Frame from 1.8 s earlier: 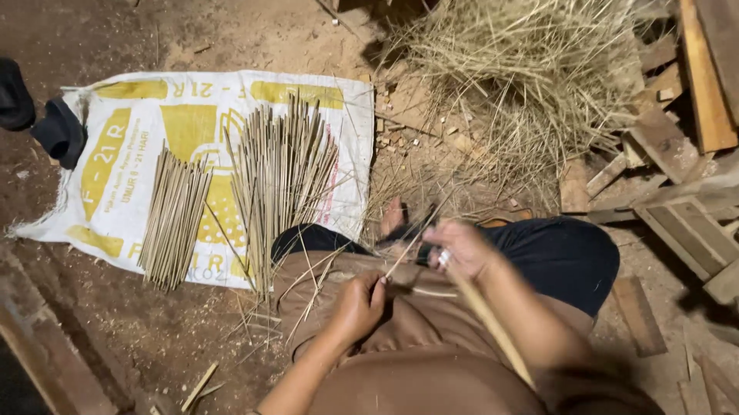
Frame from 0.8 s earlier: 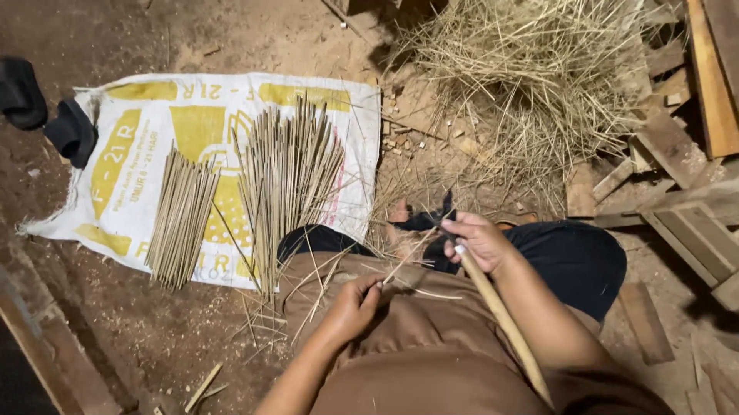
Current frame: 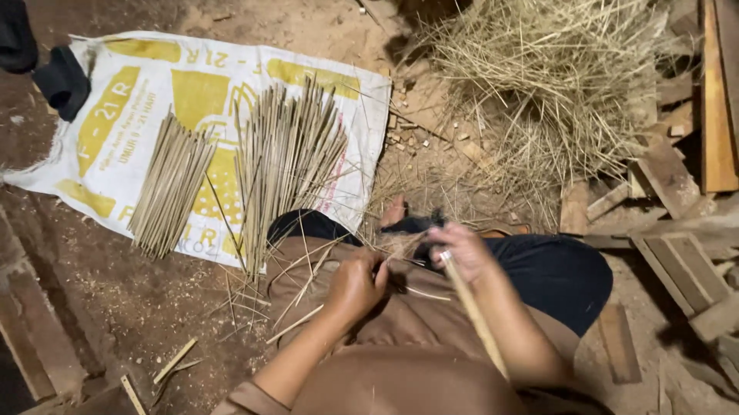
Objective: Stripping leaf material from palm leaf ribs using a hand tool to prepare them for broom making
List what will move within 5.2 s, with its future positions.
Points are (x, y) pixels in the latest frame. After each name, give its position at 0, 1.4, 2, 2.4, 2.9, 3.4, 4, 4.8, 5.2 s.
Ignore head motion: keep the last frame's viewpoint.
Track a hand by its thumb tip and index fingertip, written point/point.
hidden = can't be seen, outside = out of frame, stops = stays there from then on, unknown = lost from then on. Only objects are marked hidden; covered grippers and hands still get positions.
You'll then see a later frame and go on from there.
long wooden-handled knife with black wrap: (465, 296) (480, 299) (463, 300) (514, 277) (512, 284) (499, 291) (504, 281) (497, 258) (360, 225)
thin palm leaf rib: (335, 300) (428, 235) (430, 231) (434, 234) (436, 230) (425, 242) (420, 239) (348, 244) (279, 242)
left hand: (386, 267)/(383, 263) (373, 277)/(378, 279) (377, 283)/(385, 283) (384, 274)/(387, 277) (380, 279)/(385, 281) (372, 281)/(377, 282) (372, 278)/(367, 279) (301, 298)/(302, 296) (254, 290)/(255, 285)
right hand: (431, 231)/(439, 233) (454, 229)/(458, 227) (430, 238)/(435, 238) (496, 194)/(505, 201) (481, 201)/(492, 206) (463, 214)/(479, 217) (476, 203)/(488, 210) (469, 199)/(480, 202) (305, 185)/(310, 182)

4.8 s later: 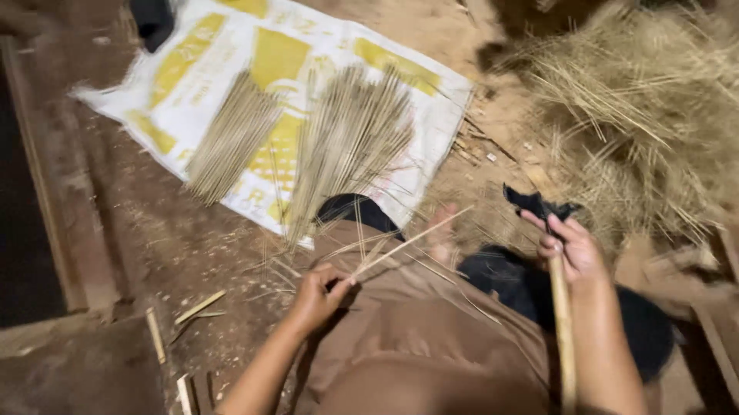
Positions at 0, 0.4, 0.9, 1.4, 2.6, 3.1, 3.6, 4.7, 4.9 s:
long wooden-handled knife with black wrap: (560, 294) (422, 225) (360, 169) (408, 181) (468, 223) (507, 256) (517, 268) (496, 270) (501, 267)
thin palm leaf rib: (410, 241) (336, 222) (242, 161) hidden hidden hidden hidden hidden hidden
thin palm leaf rib: (276, 184) (276, 184) (276, 184) (294, 140) hidden (293, 179) stops
left hand: (352, 282)/(352, 281) (301, 262)/(302, 258) (233, 198)/(234, 199) (286, 175)/(291, 170) (460, 198)/(459, 203) (509, 224)/(504, 221) (473, 170)/(466, 164) (458, 170)/(469, 188) (470, 170)/(479, 200)
right hand: (544, 226)/(555, 232) (375, 172)/(379, 170) (319, 127)/(320, 129) (393, 161)/(407, 162) (456, 161)/(452, 167) (506, 168)/(493, 176) (501, 174)/(485, 188) (473, 208)/(464, 221) (487, 203)/(476, 224)

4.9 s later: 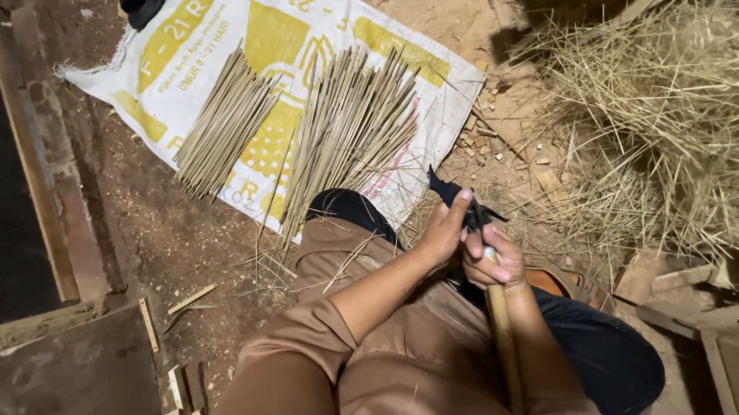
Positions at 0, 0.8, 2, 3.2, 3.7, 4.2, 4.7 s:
long wooden-handled knife with black wrap: (497, 300) (495, 286) (476, 349) (570, 357) (518, 366) (594, 356) (591, 358)
thin palm leaf rib: (276, 187) (276, 158) (562, 280) (539, 299) (539, 286) (530, 280) (537, 296)
left hand: (471, 190)/(479, 221) (266, 205)/(266, 205) (447, 280)/(447, 274) (426, 296)/(427, 293) (429, 289)/(430, 283) (419, 288)/(420, 291) (422, 298)/(426, 297)
right hand: (488, 227)/(474, 251) (486, 235)/(482, 253) (456, 274)/(458, 279) (601, 257)/(602, 260) (500, 269)/(507, 274) (638, 261)/(637, 247) (629, 242)/(631, 255)

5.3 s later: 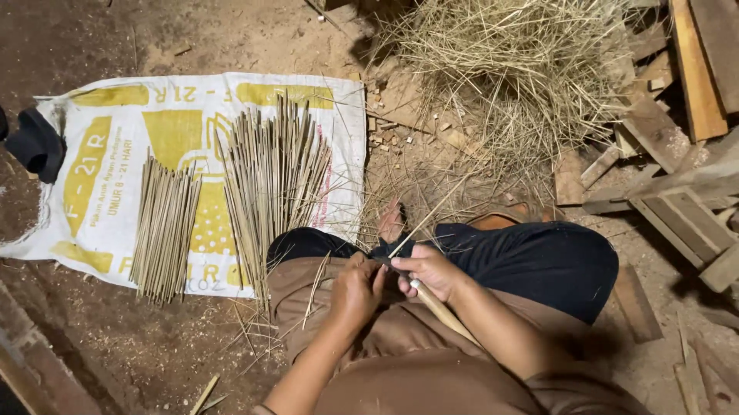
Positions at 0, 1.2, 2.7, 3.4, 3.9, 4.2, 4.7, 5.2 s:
long wooden-handled knife with black wrap: (434, 305) (469, 305) (479, 308) (448, 306) (449, 309) (492, 289) (489, 286) (454, 307)
thin palm leaf rib: (427, 219) (419, 229) (420, 233) (426, 214) (422, 224) (416, 237) (413, 237) (393, 260)
left hand: (387, 273)/(382, 273) (379, 279)/(380, 278) (380, 282)/(390, 283) (388, 268)/(391, 266) (376, 274)/(380, 272) (374, 287)/(369, 281) (357, 296)/(354, 280) (387, 277)/(385, 275)
right hand: (389, 261)/(398, 265) (413, 242)/(416, 241) (416, 236)/(430, 250) (397, 251)/(406, 262) (400, 260)/(398, 259) (449, 214)/(452, 205) (449, 216)/(449, 214) (403, 249)/(408, 257)

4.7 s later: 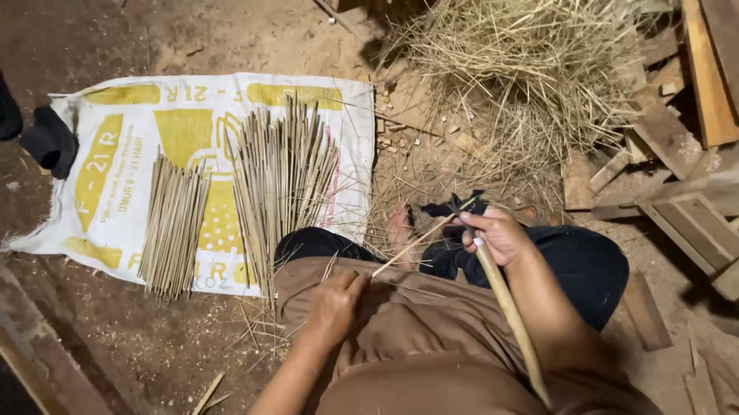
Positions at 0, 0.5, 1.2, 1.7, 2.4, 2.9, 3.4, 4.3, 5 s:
long wooden-handled knife with black wrap: (499, 288) (463, 308) (515, 273) (477, 290) (475, 304) (465, 306) (437, 312) (440, 311) (501, 281)
thin palm leaf rib: (423, 237) (403, 260) (360, 259) (325, 251) (427, 234) (421, 235) (425, 239) stops
left hand: (366, 296)/(363, 279) (396, 276)/(394, 274) (354, 254)/(360, 251) (314, 254)/(321, 254) (385, 278)/(382, 273) (384, 283)/(382, 286) (385, 286)/(391, 283) (380, 289)/(385, 288) (378, 293)/(388, 289)
right hand: (459, 217)/(459, 215) (413, 249)/(417, 258) (491, 202)/(487, 202) (445, 211)/(428, 221) (432, 238)/(435, 238) (418, 240)/(423, 248) (401, 275)/(397, 277) (399, 275)/(394, 278) (463, 205)/(480, 209)

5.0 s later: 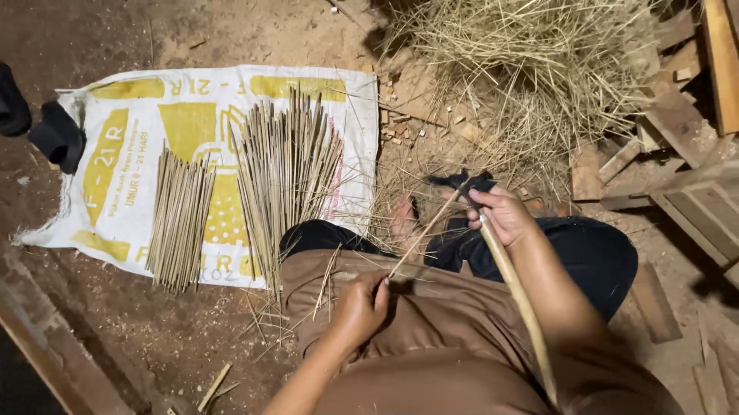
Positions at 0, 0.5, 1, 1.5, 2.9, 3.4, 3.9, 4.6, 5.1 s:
long wooden-handled knife with black wrap: (508, 271) (526, 270) (501, 280) (469, 297) (501, 276) (471, 288) (455, 300) (486, 284) (505, 272)
thin palm leaf rib: (427, 231) (427, 235) (422, 238) (393, 258) (358, 286) (391, 285) (430, 217) (427, 219) (428, 211)
left hand: (383, 283)/(394, 279) (381, 288)/(394, 290) (374, 285)/(374, 300) (387, 270)/(389, 267) (383, 276)/(379, 276) (403, 274)/(408, 280) (388, 278)/(392, 273) (377, 281)/(378, 279) (373, 285)/(377, 286)
right hand: (469, 194)/(486, 198) (492, 175)/(468, 177) (459, 208)/(455, 210) (420, 238)/(424, 238) (467, 207)/(464, 206) (429, 220)/(416, 224) (396, 245)/(407, 248) (436, 223)/(433, 219) (464, 190)/(471, 195)

